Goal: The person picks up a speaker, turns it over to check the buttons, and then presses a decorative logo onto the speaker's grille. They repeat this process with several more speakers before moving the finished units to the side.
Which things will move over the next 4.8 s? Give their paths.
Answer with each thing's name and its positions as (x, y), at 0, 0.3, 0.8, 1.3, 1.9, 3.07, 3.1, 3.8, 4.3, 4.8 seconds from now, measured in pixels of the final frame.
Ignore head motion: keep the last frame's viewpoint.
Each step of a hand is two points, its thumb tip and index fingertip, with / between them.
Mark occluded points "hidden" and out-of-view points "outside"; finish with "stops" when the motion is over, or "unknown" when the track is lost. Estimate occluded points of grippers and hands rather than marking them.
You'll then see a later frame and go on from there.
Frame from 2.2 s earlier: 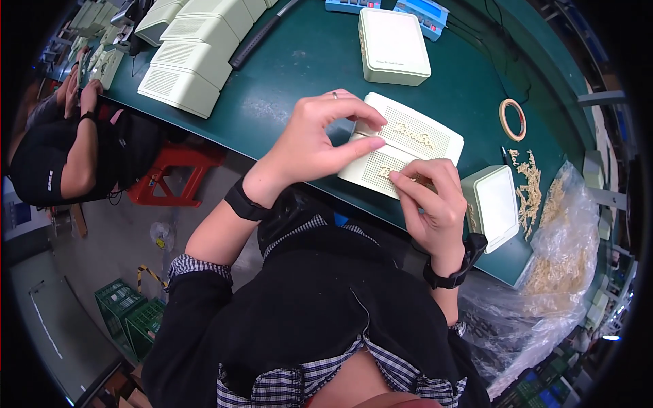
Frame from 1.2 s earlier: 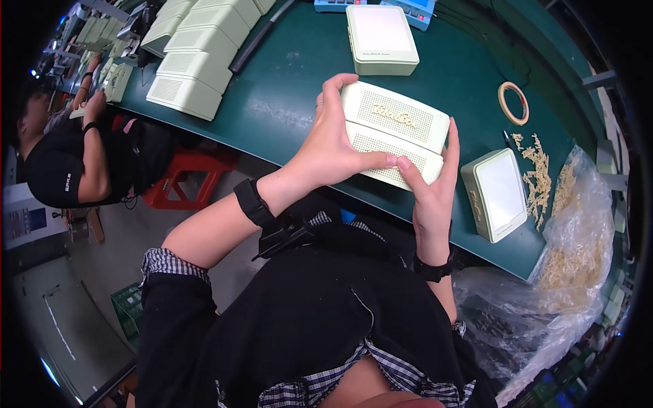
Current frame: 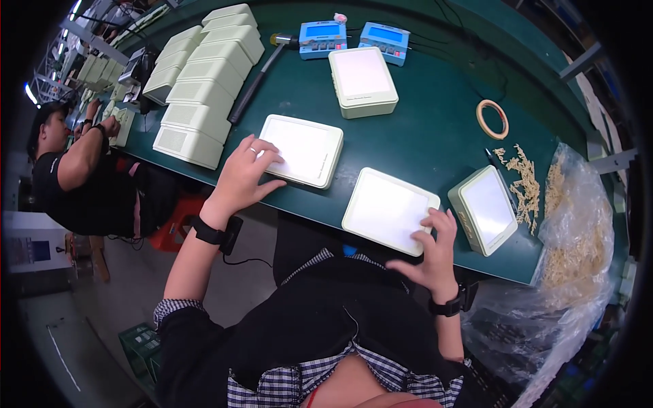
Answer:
pale green speaker: (301, 150) (306, 154) (312, 161) (348, 176) (385, 161) (372, 150) stops
pale green speaker: (391, 210) (384, 209) (391, 193) (425, 123) (428, 106) (428, 104) (429, 103) (436, 108) stops
pale green speaker: (196, 120) (196, 120) (196, 120) (196, 120) (196, 120) (196, 120) (196, 120) (187, 141) (196, 138) (201, 157)
pale green speaker: (189, 146) (189, 146) (189, 146) (189, 146) (189, 146) (197, 142) (197, 143) (180, 180) (177, 160) (175, 165)
left hand: (277, 181)/(277, 156) (290, 171)/(310, 120) (287, 183)/(321, 130) (318, 192)/(361, 145) (356, 176)/(395, 129) (212, 144)/(171, 122) (213, 142)/(172, 117) (192, 150)/(165, 119) (188, 145)/(166, 113) (187, 169)/(163, 131)
right hand: (405, 248)/(422, 226) (393, 246)/(408, 182) (397, 236)/(414, 168) (420, 148)/(451, 104) (428, 128)/(447, 83) (431, 126)/(447, 79) (433, 126)/(449, 79) (439, 125)/(454, 86) (436, 125)/(452, 85) (441, 159)/(475, 115)

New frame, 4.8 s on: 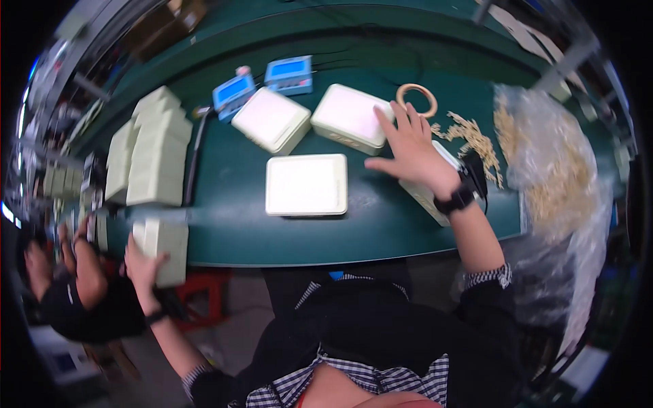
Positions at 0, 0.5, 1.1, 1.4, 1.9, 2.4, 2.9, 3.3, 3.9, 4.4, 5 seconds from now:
pale green speaker: (306, 185) (306, 185) (306, 178) (319, 174) (317, 164) stops
pale green speaker: (431, 190) (406, 171) (411, 175) stops
pale green speaker: (171, 243) (281, 235) (244, 221) (278, 225) (316, 213) (311, 219) (311, 219) (311, 219) (303, 215) stops
pale green speaker: (153, 257) (284, 270) (247, 253) (281, 260) (328, 251) (319, 253) stops
gold script logo: hidden hidden hidden hidden hidden (406, 166) (331, 210) (307, 204) (307, 203) (306, 211) (313, 214)
tangled bunch of gold logos: hidden hidden hidden hidden (459, 130) (405, 181) (354, 210) (352, 183) (336, 196) (340, 194) (345, 192)
left hand: (164, 257)/(132, 231) (272, 283)/(272, 215) (236, 264)/(241, 199) (272, 273)/(278, 206) (324, 264)/(331, 197) (329, 264)/(319, 190) (302, 215)/(300, 202) (286, 204)/(285, 198) (293, 207)/(295, 203) (292, 213)/(294, 207) (295, 211)/(274, 169)
right hand: (376, 161)/(391, 105) (408, 206)/(412, 156) (316, 211)/(303, 158) (343, 188)/(335, 147) (459, 136)/(453, 128) (409, 175)/(390, 154) (325, 217)/(313, 203) (348, 186)/(338, 180) (322, 207)/(317, 198) (327, 210)/(319, 206) (327, 209)/(322, 194)

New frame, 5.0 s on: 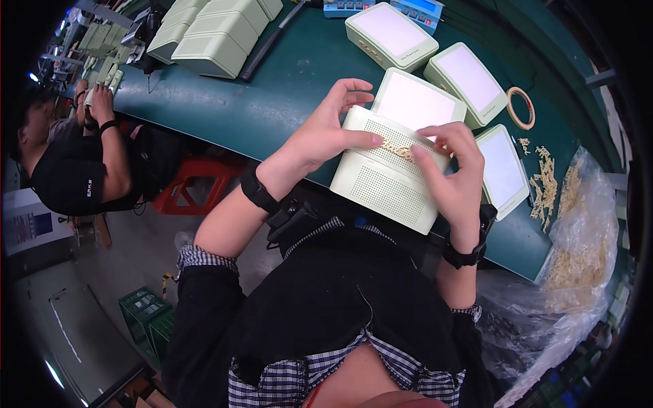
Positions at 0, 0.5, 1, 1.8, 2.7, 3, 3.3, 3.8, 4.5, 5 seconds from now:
pale green speaker: (396, 145) (396, 141) (397, 141) (402, 148) (414, 178) (414, 178) (422, 162) (412, 155) (408, 157) (401, 153)
tangled bunch of gold logos: (443, 147) (438, 133) (436, 129) (435, 131) (456, 161) (440, 163) (523, 168) (551, 214) hidden hidden
left hand: (380, 137)/(372, 84) (390, 141)/(378, 82) (392, 147)/(367, 82) (399, 152)/(370, 81) (437, 163)/(444, 129) (425, 161)/(431, 144) (392, 185)/(412, 135) (380, 215)/(402, 154) (377, 214)/(396, 153) (380, 215)/(401, 155)
right hand: (415, 152)/(419, 135) (399, 142)/(413, 118) (403, 143)/(420, 111) (400, 156)/(423, 113) (443, 173)/(472, 111) (431, 175)/(437, 125) (513, 174)/(513, 149) (556, 214)/(559, 208) (591, 213)/(598, 212) (542, 167)/(547, 161)

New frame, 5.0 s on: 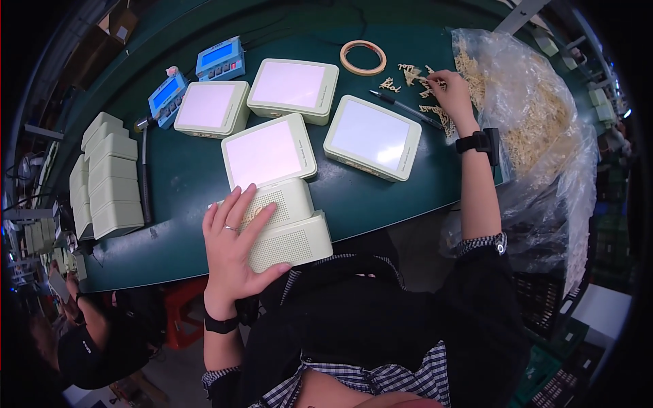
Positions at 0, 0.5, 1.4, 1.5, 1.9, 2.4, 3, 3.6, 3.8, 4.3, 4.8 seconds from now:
pale green speaker: (269, 206) (270, 204) (266, 206) (257, 203) (257, 203) (264, 203) (262, 204) (260, 206) (260, 207) (259, 208) (254, 208)
gold script logo: (425, 82) (410, 91) (378, 133) (333, 196) (222, 216) (283, 244) stops
gold script logo: hidden hidden hidden (369, 186) (309, 200) (331, 249) (328, 253) (328, 255) (328, 254) (326, 253) (332, 233)
left hand: (291, 263)/(271, 207) (292, 262)/(272, 205) (272, 256)/(258, 205) (277, 251)/(273, 213) (222, 233)/(218, 223) (265, 259)/(264, 252) (266, 260)/(262, 248) (266, 259)/(265, 249) (265, 256)/(263, 247) (266, 261)/(254, 239) (270, 244)/(208, 209)
right hand: (429, 83)/(430, 74) (422, 96)/(416, 86) (388, 134)/(391, 136) (349, 191)/(351, 196) (308, 211)/(304, 197) (301, 246)/(289, 237) (298, 248)/(284, 239) (298, 248)/(283, 240) (298, 247)/(283, 239) (298, 246)/(282, 239) (305, 262)/(290, 220)

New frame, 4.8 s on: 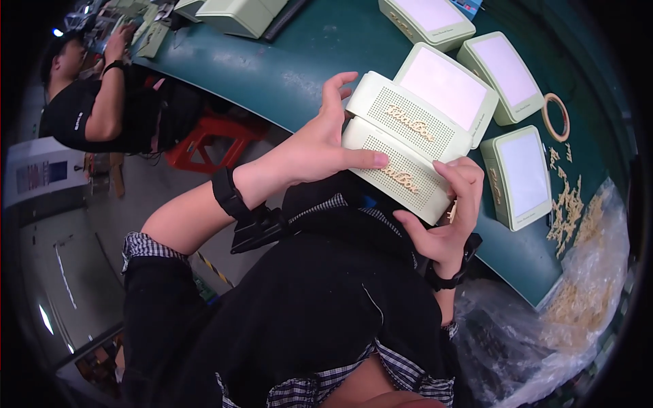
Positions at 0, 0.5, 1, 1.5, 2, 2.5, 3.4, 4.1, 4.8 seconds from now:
pale green speaker: (410, 119) (410, 115) (413, 120) (411, 121) (318, 94) stops
pale green speaker: (398, 170) (392, 164) (389, 162) (398, 183) (436, 211) (421, 164) (413, 164) stops
gold script logo: (398, 175) (390, 166) (384, 161) (395, 177) (395, 177) hidden hidden hidden hidden
gold script logo: (452, 211) (442, 196) (431, 192) (439, 225) (446, 294) (445, 251) (437, 176) (435, 178) (454, 182)
left hand: (388, 161)/(347, 75) (390, 167)/(343, 91) (395, 169)/(343, 82) (396, 127)/(409, 62) (289, 123)/(294, 89) (292, 111)/(302, 71) (299, 113)/(309, 71) (296, 114)/(309, 72) (453, 52)/(449, 10)
right hand: (397, 207)/(434, 164) (388, 197)/(440, 154) (386, 193)/(437, 152) (403, 211)/(438, 186) (431, 254)/(444, 257) (416, 212)/(461, 185) (408, 215)/(438, 169) (405, 216)/(437, 170) (415, 207)/(455, 174)

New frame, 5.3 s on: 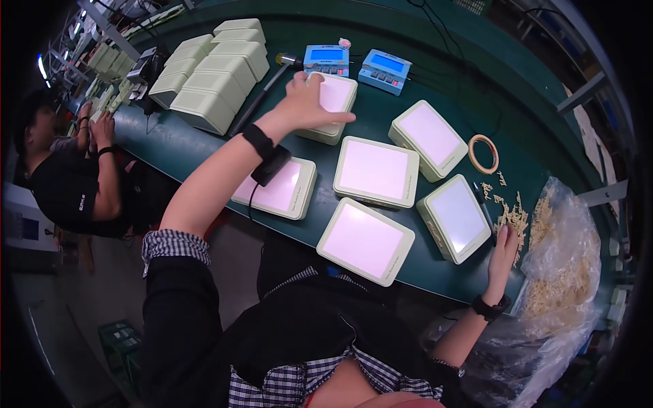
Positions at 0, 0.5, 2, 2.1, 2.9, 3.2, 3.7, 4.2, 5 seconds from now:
pale green speaker: (375, 172) (375, 172) (360, 143) (359, 139) (340, 117) stops
pale green speaker: (324, 106) (380, 144) (475, 242) (476, 236) (480, 245) (485, 250) (488, 250) (485, 242) hidden
left hand: (336, 122)/(329, 84) (357, 160)/(386, 105) (350, 136)/(359, 109) (370, 177)/(380, 137) (349, 141)/(338, 93) (330, 144)/(342, 95) (341, 149)/(351, 104) (340, 142)/(350, 100) (322, 145)/(344, 101)
right hand: (506, 228)/(507, 224) (450, 237)/(455, 179) (480, 301)/(482, 253) (476, 291)/(476, 239) (469, 306)/(473, 245) (484, 305)/(488, 238) (505, 286)/(496, 224) (504, 270)/(489, 218) unknown

